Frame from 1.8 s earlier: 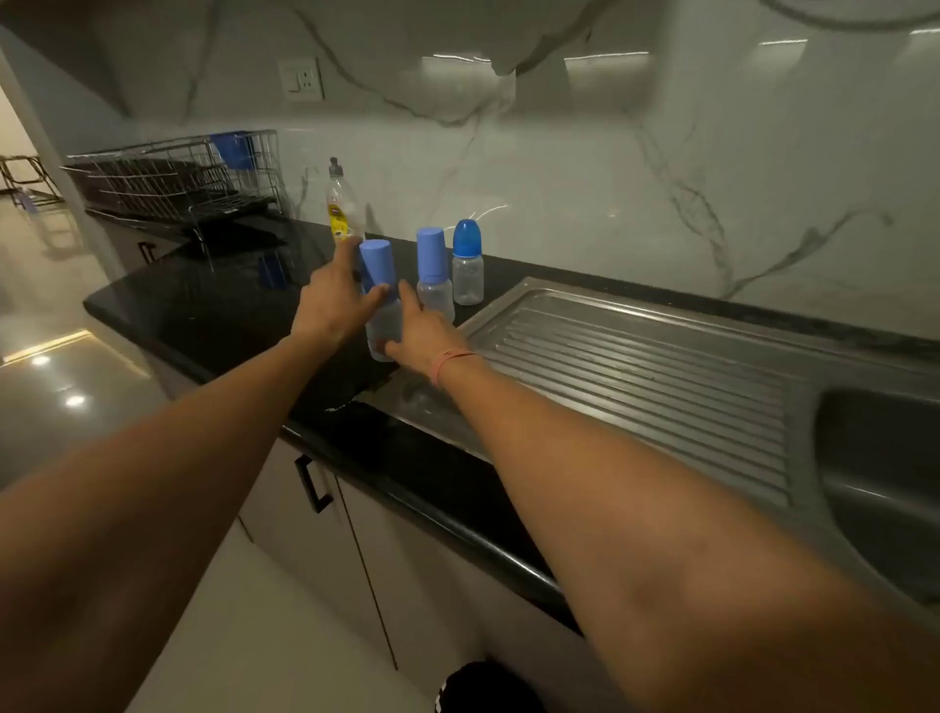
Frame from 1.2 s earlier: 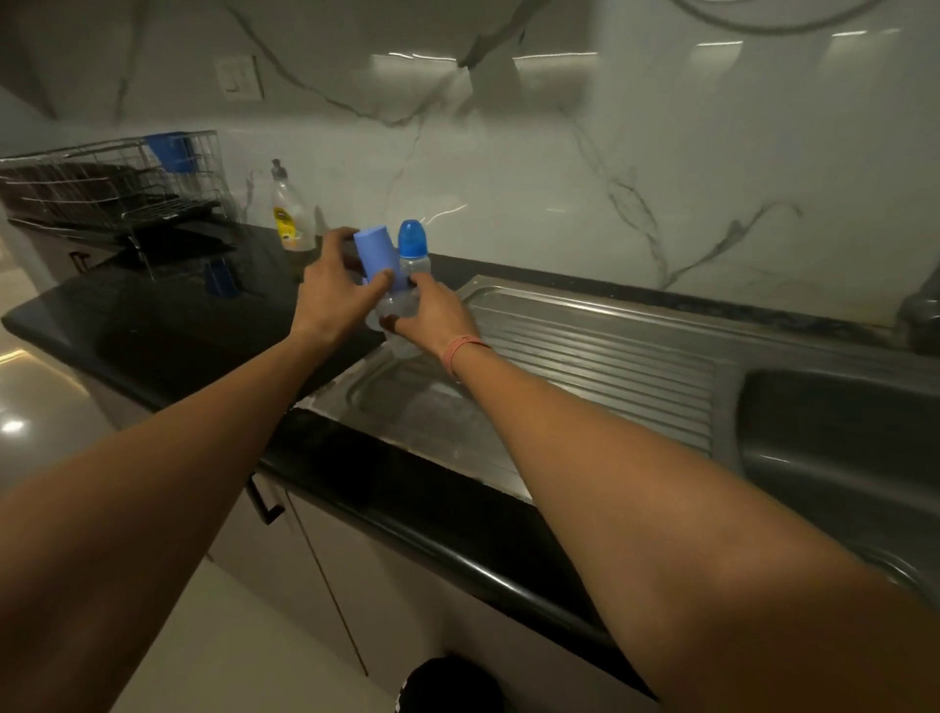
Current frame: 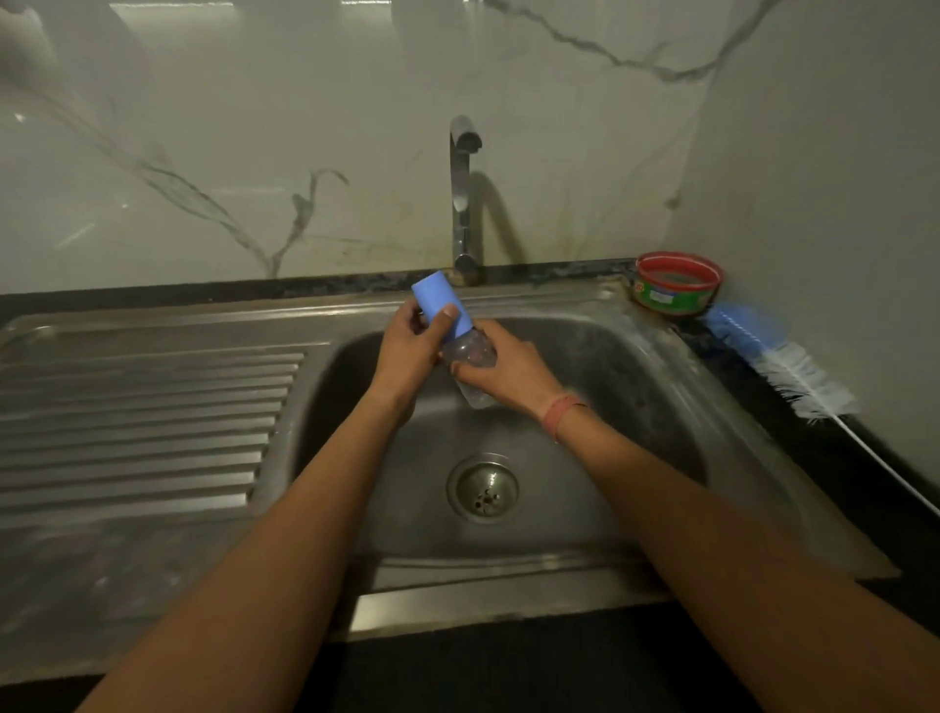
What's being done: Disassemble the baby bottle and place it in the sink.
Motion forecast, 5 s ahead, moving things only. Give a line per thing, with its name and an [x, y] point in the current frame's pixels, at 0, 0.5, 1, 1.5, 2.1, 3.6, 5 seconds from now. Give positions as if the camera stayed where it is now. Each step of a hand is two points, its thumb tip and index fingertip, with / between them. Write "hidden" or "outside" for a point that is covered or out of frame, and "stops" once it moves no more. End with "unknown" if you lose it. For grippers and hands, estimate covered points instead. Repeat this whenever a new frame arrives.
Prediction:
clear baby bottle body: [473, 365] [472, 358] [464, 348] [472, 392] [489, 385] [483, 367] [519, 447]
tall light blue bottle cap: [438, 298] [433, 304] [416, 306] [373, 318] [430, 379] [485, 488] [485, 488]
light blue screw ring: [457, 326] [454, 326] [447, 324] [438, 356] [468, 347] [470, 328] [434, 342]
clear silicone nipple: hidden hidden hidden [417, 342] [455, 330] [450, 311] [409, 330]
left hand: [455, 310]/[443, 301] [443, 310]/[449, 319] [434, 307]/[442, 319] [378, 311]/[390, 320] [437, 367]/[415, 360] [464, 324]/[475, 327] [432, 315]/[433, 331]
right hand: [449, 362]/[458, 333] [452, 363]/[465, 329] [460, 361]/[463, 309] [447, 381]/[450, 368] [465, 373]/[477, 362] [452, 372]/[471, 352] [529, 435]/[531, 411]

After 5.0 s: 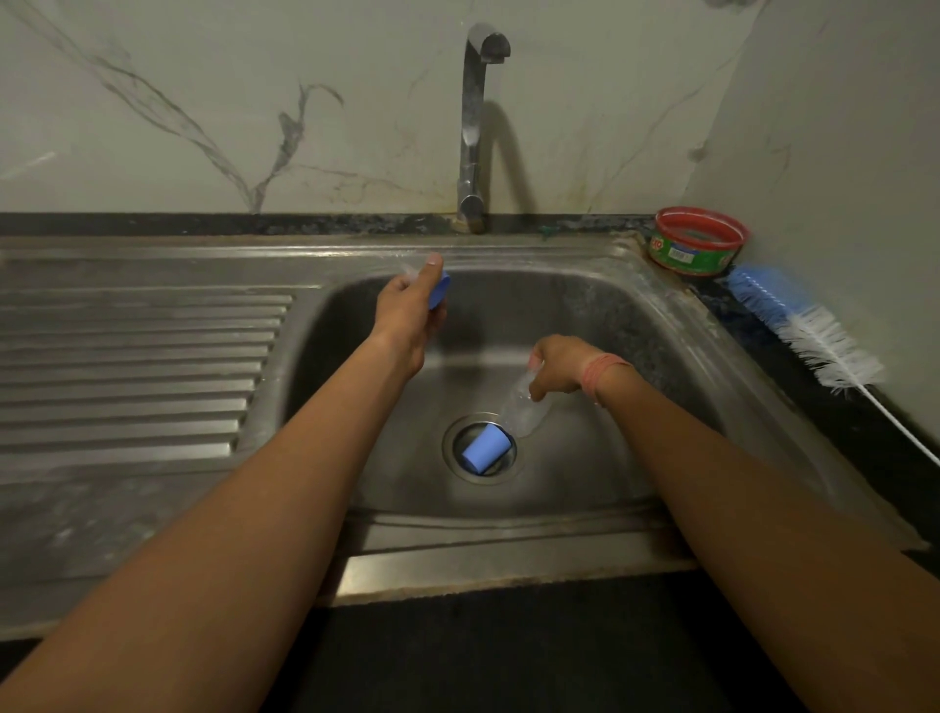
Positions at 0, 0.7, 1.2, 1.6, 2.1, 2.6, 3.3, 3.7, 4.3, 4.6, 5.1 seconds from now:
clear baby bottle body: [524, 406] [504, 402] stops
light blue screw ring: [438, 290] [496, 298] [504, 287] [511, 286] [500, 283] [497, 281] [510, 278] [518, 292] [547, 386] [512, 463] [512, 463]
clear silicone nipple: [411, 275] [488, 298] [496, 289] [504, 287] [495, 287] [492, 281] [500, 284] [499, 303] hidden hidden hidden
left hand: [437, 258]/[437, 278] [479, 273]/[504, 290] [489, 282]/[491, 278] [492, 280]/[503, 283] [484, 264]/[514, 284] [485, 282]/[481, 259] [507, 289]/[502, 244] [494, 293]/[487, 289] [454, 401]/[465, 393] [456, 384]/[467, 379] [413, 328]/[416, 325]
right hand: [533, 395]/[535, 370] [496, 295]/[499, 278] [495, 287]/[502, 284] [505, 289]/[498, 278] [499, 287]/[489, 288] [491, 287]/[495, 283] [516, 276]/[505, 274] [515, 279]/[508, 284] [542, 382]/[539, 378] [537, 371]/[538, 362] [519, 360]/[507, 341]

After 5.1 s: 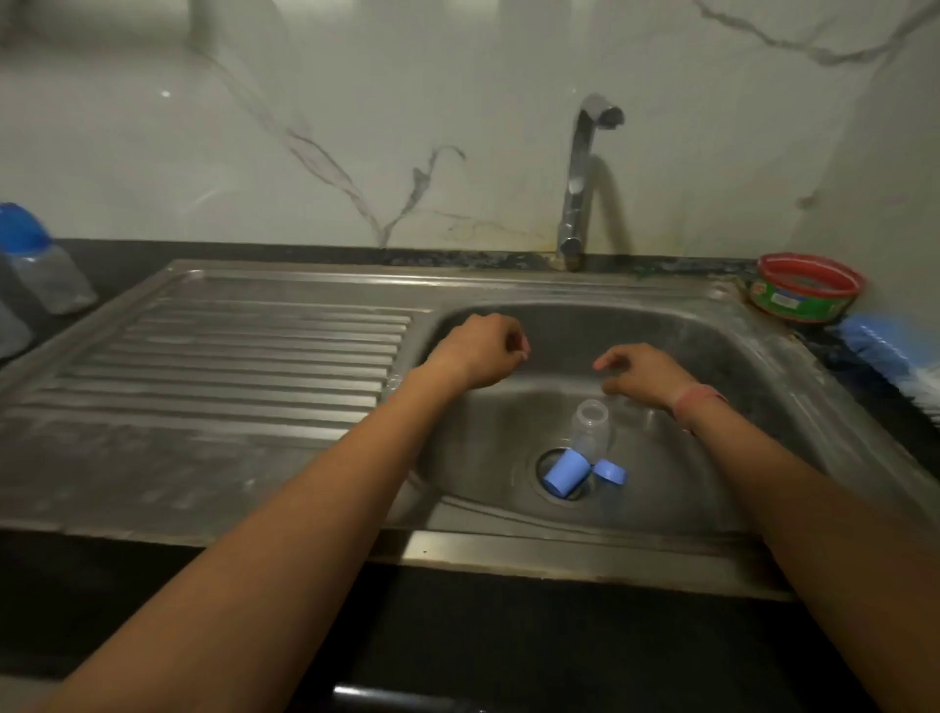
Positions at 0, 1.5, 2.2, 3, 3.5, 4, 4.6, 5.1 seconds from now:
clear baby bottle body with colourful print: [9, 332] outside [482, 284] [545, 355] [547, 362] [573, 351] [560, 372] [553, 348]
tall light blue bottle cap: hidden outside [434, 205] [491, 288] [412, 309] [496, 330] hidden hidden
light blue screw ring: hidden outside [461, 240] [521, 322] [515, 342] [550, 327] [530, 331] [531, 326]
clear silicone nipple: hidden hidden hidden hidden [494, 327] [536, 307] [506, 301] [517, 302]
left hand: [515, 352]/[517, 349] [5, 309]/outside [498, 263]/[486, 252] [542, 295]/[531, 297] [454, 290]/[448, 309] [532, 316]/[513, 338] [553, 301]/[561, 284] [541, 305]/[550, 308]
right hand: [609, 390]/[598, 372] [215, 382]/[191, 360] [475, 319]/[499, 256] [521, 371]/[524, 346] [531, 390]/[530, 319] [549, 374]/[564, 337] [528, 353]/[513, 365] [525, 370]/[542, 343]

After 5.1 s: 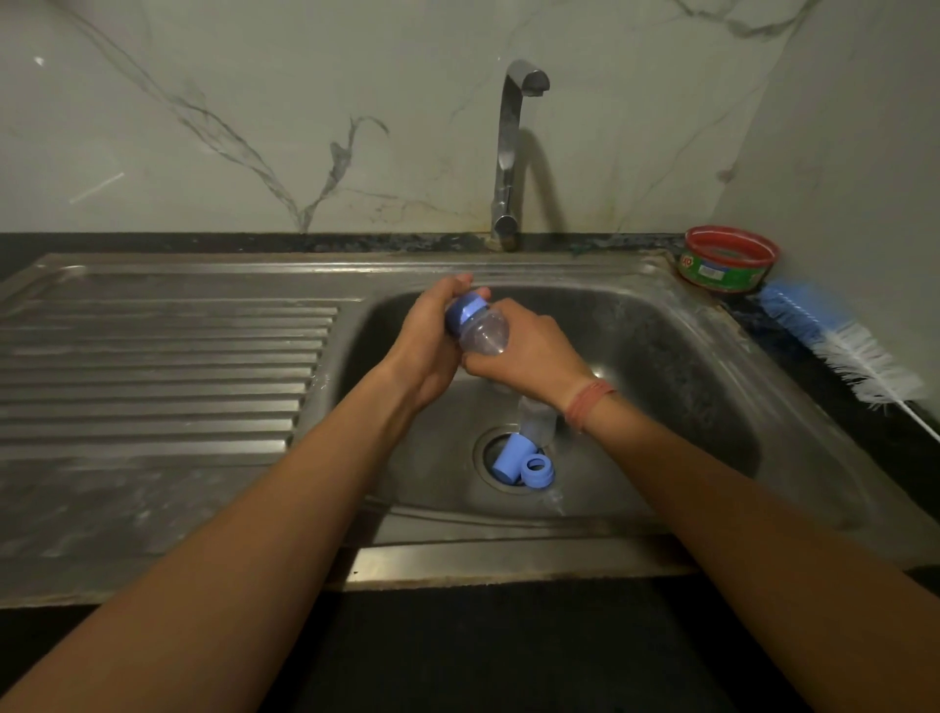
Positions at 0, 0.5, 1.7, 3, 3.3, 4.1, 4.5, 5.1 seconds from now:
clear baby bottle body with colourful print: [486, 334] [498, 337] [491, 455] stops
light blue screw ring: [466, 310] [475, 309] [467, 329] [496, 328] [493, 331] [473, 329] [476, 323] [460, 347]
clear silicone nipple: [448, 286] [458, 287] [470, 320] [498, 322] [496, 324] [489, 313] [485, 307] [490, 322]
left hand: [474, 288]/[484, 290] [480, 305]/[484, 284] [468, 294]/[484, 314] [494, 302]/[503, 316] [491, 306]/[497, 315] [493, 308]/[495, 312] [485, 304]/[486, 303] [473, 320]/[468, 327]
right hand: [461, 358]/[479, 328] [471, 359]/[490, 328] [498, 324]/[491, 310] [508, 320]/[494, 308] [507, 325]/[494, 312] [493, 334]/[491, 331] [484, 328]/[480, 318] [500, 313]/[499, 317]

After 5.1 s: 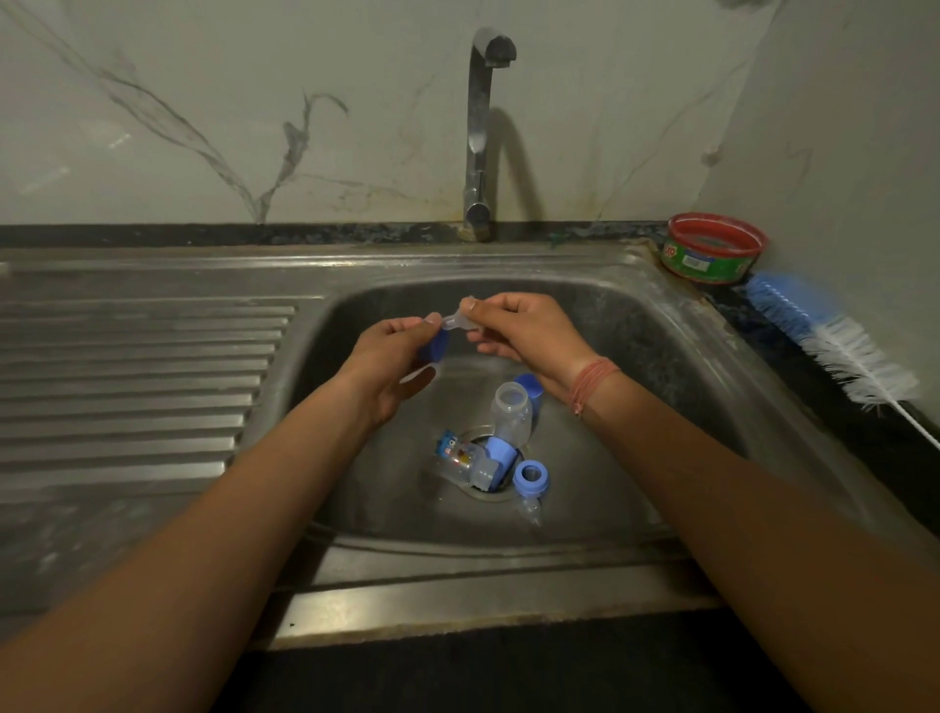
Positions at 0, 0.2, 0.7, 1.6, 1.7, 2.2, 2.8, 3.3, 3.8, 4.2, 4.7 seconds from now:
light blue screw ring: [432, 345] [433, 361] [409, 395] stops
clear silicone nipple: [458, 320] [465, 341] hidden hidden hidden hidden hidden hidden hidden hidden hidden
clear baby bottle body: hidden hidden hidden outside outside outside [340, 246] [454, 337] [444, 325] [452, 349] [473, 362]
bright blue domed cap: hidden hidden hidden outside outside outside [269, 185] [401, 262] [392, 276] [391, 283] [389, 294]
sky blue screw ring: hidden hidden hidden outside outside outside [285, 209] [431, 281] [426, 288] [418, 300] [431, 324]
left hand: [440, 319]/[435, 326] [443, 327]/[439, 340] [425, 316]/[432, 322] outside outside outside [333, 209]/[346, 221] [440, 253]/[445, 268] [425, 260]/[419, 277] [436, 267]/[439, 286] [420, 273]/[407, 291]
right hand: [468, 311]/[468, 315] [474, 335]/[475, 314] [468, 362]/[473, 332] [177, 359]/[137, 297] [50, 353]/[17, 281] outside [311, 277]/[344, 229] [426, 334]/[425, 311] [435, 342]/[438, 264] [423, 339]/[429, 326] [443, 365]/[440, 344]

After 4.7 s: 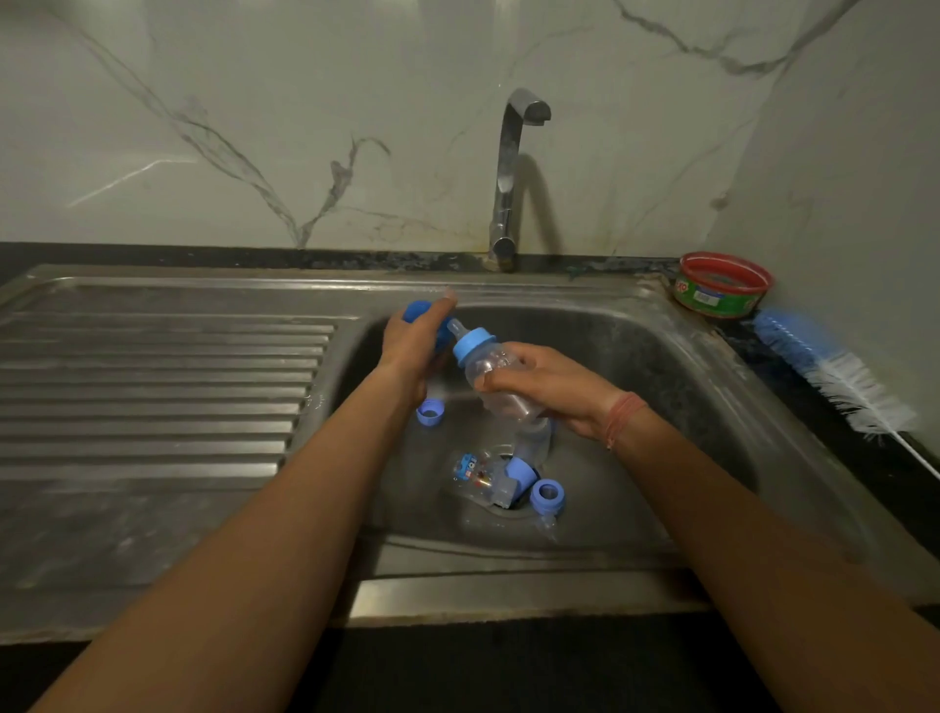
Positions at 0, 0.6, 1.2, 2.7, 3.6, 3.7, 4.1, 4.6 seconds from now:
clear baby bottle body: [502, 382] [514, 372] [493, 351] [513, 349] [520, 363] [516, 387] [488, 354] [530, 404]
bright blue domed cap: [425, 318] [506, 424] stops
sky blue screw ring: [473, 345] [487, 324] [487, 329] [508, 330] [512, 438] stops
clear silicone nipple: [457, 328] [464, 300] [456, 309] [479, 316] [496, 338] [489, 338] [460, 326] hidden
left hand: [454, 300]/[439, 315] [495, 289]/[521, 295] [493, 305]/[505, 313] [494, 317]/[489, 305] [479, 311]/[491, 328] [486, 311]/[512, 326] [442, 312]/[459, 312] [468, 357]/[470, 351]
right hand: [476, 383]/[472, 364] [492, 336]/[466, 360] [467, 370]/[478, 354] [485, 362]/[510, 330] [492, 372]/[507, 342] [488, 366]/[496, 345] [479, 375]/[485, 323] [509, 406]/[523, 370]

